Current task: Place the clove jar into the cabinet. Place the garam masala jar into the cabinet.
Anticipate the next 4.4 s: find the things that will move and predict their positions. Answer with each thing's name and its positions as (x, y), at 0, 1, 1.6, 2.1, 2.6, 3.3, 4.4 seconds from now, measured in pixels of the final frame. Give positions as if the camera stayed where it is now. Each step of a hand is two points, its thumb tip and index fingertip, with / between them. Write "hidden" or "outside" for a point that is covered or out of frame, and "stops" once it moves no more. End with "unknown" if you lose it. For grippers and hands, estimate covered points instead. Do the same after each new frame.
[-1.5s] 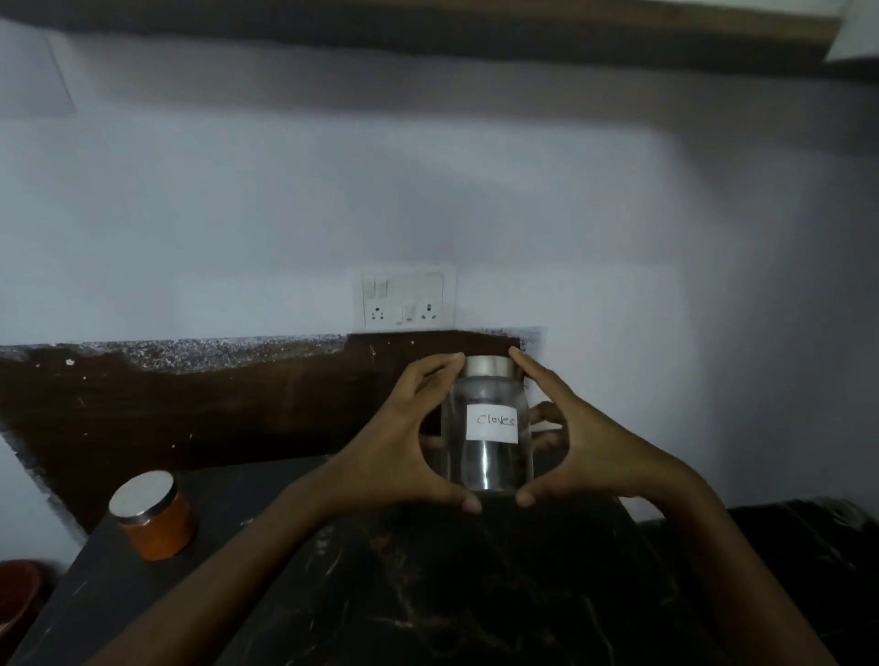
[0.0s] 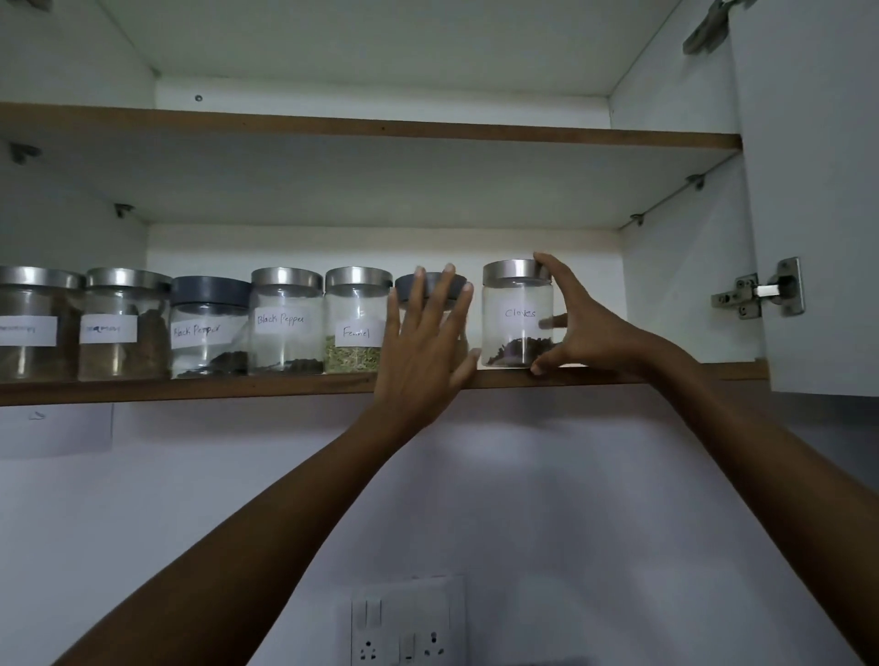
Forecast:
cloves jar with steel lid: (518, 314) (501, 318) (499, 311) hidden hidden hidden hidden
left hand: (477, 346)/(463, 286) (466, 355)/(460, 303) (360, 634)/(390, 613) outside outside outside unknown
right hand: (530, 373)/(528, 258) (481, 343)/(546, 261) outside/(441, 609) outside outside outside unknown

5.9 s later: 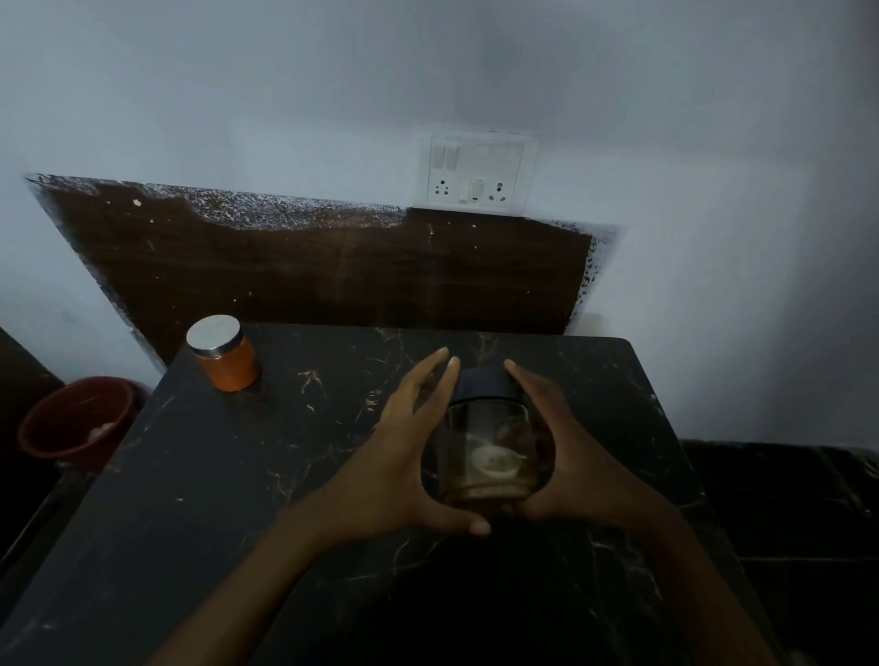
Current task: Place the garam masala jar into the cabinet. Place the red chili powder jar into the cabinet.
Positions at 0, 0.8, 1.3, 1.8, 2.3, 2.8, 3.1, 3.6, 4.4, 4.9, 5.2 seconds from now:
garam masala jar with grey lid: (486, 439) (479, 437) (478, 439) (487, 434) (499, 388) (596, 152) outside outside outside outside outside
left hand: (489, 532)/(459, 354) (483, 509)/(459, 361) (485, 514)/(453, 353) (485, 512)/(467, 352) (493, 469)/(486, 300) (617, 239)/outside (765, 43)/outside outside outside outside outside
right hand: (495, 514)/(504, 355) (499, 519)/(506, 353) (496, 516)/(499, 358) (507, 511)/(507, 358) (516, 468)/(530, 314) (621, 246)/(692, 5) (781, 57)/outside outside outside outside (468, 23)/outside

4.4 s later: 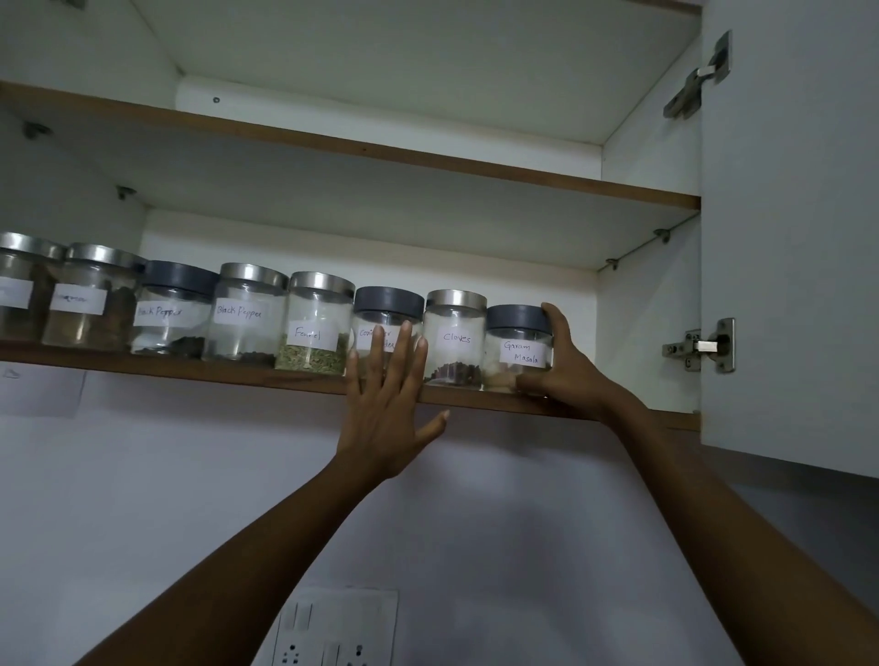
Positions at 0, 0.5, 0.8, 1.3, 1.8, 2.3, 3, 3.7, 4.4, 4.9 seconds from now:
left hand: (447, 408)/(418, 341) (341, 497)/(357, 476) (139, 574)/(181, 564) outside outside outside outside outside outside outside
right hand: (518, 381)/(540, 301) (470, 449)/(495, 398) (201, 593)/(198, 577) outside outside outside outside outside outside outside

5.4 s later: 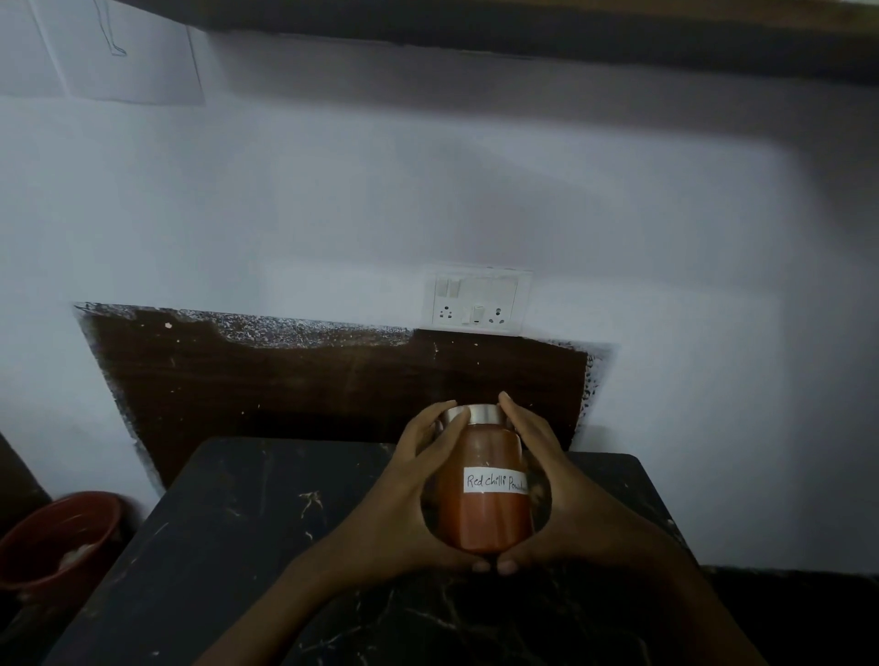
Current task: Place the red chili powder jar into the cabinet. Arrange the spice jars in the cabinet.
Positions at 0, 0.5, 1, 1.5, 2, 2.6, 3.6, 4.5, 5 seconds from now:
red chili powder jar with steel lid: (483, 481) (482, 485) (541, 428) outside outside outside outside outside hidden
left hand: (494, 560)/(467, 399) (495, 569)/(463, 394) (536, 512)/(518, 335) (757, 311)/(817, 109) outside outside (855, 9)/outside outside outside
right hand: (490, 559)/(503, 392) (491, 564)/(503, 402) (534, 514)/(563, 349) (746, 316)/(868, 119) outside outside outside outside outside

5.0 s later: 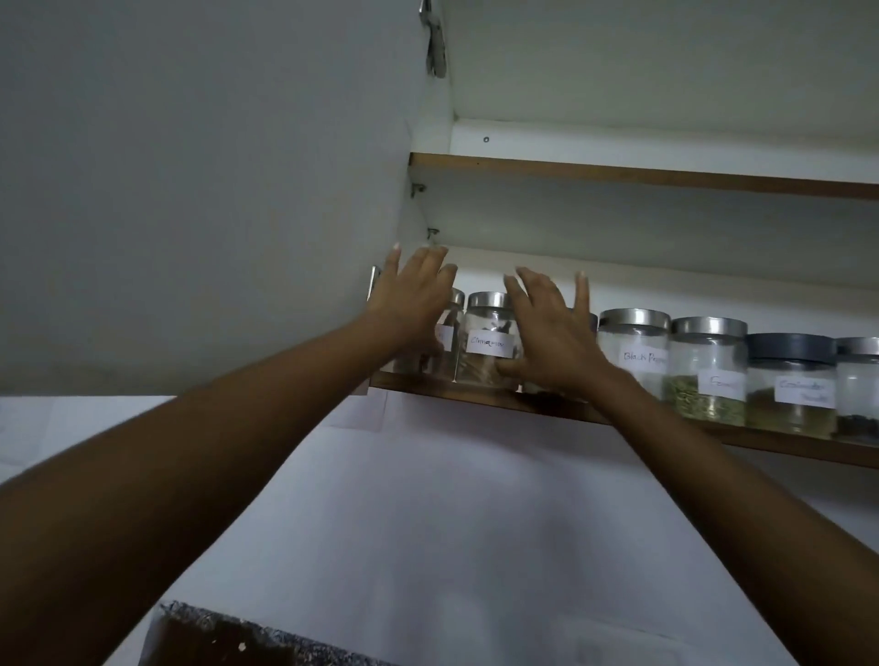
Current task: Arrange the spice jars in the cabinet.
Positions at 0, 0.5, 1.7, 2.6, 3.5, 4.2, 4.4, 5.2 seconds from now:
cinnamon jar with steel lid: (489, 341) (490, 341) (477, 353) stops
black pepper jar with steel lid: (633, 354) (633, 354) (633, 354) (633, 354) (633, 354) (630, 358) (632, 359) (601, 362)
left hand: (442, 346)/(449, 262) (427, 345)/(431, 283) (433, 341)/(441, 313) (439, 342)/(442, 292) (467, 342)/(465, 355) (592, 368)/(583, 271) (561, 382)/(570, 303) (540, 382)/(549, 321)
right hand: (489, 358)/(509, 268) (487, 361)/(486, 293) (481, 354)/(468, 314) (453, 314)/(466, 305) (590, 284)/(589, 274) (634, 367)/(636, 319) (641, 385)/(638, 321) (609, 385)/(600, 316)

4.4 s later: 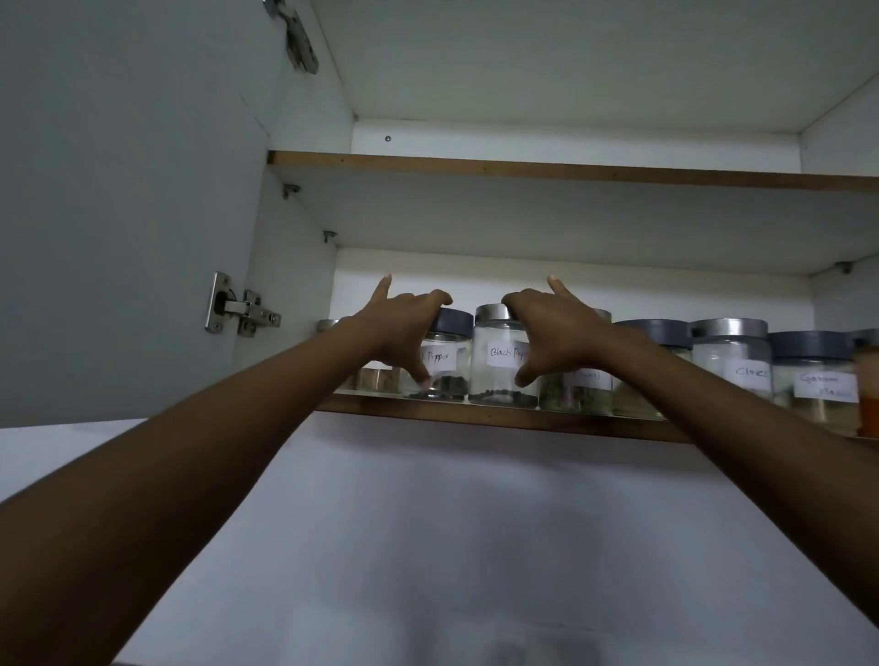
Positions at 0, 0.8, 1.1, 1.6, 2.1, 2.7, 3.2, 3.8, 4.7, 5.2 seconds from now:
black pepper jar with steel lid: (505, 356) (485, 361) (480, 364) (476, 366) (476, 365) (480, 371) stops
fennel jar with steel lid: (577, 368) (577, 368) (577, 368) (577, 368) (577, 368) (577, 368) (577, 368) (582, 363) (570, 366) (539, 370)
coriander powder jar with grey lid: (652, 360) (652, 360) (652, 360) (652, 360) (652, 360) (652, 360) (652, 360) (647, 369) (631, 372) (596, 375)
left hand: (435, 385)/(447, 302) (428, 385)/(439, 322) (413, 380)/(437, 334) (424, 348)/(437, 332) (425, 346)/(441, 322) (433, 338)/(433, 346) (423, 348)/(428, 350) (610, 383)/(591, 303) (569, 403)/(578, 308) (555, 360)/(549, 323)
right hand: (510, 383)/(509, 317) (492, 384)/(482, 314) (485, 386)/(475, 323) (494, 374)/(475, 332) (480, 361)/(477, 334) (481, 349)/(478, 341) (563, 300)/(572, 294) (658, 337)/(660, 325) (662, 395)/(640, 331) (614, 366)/(596, 335)

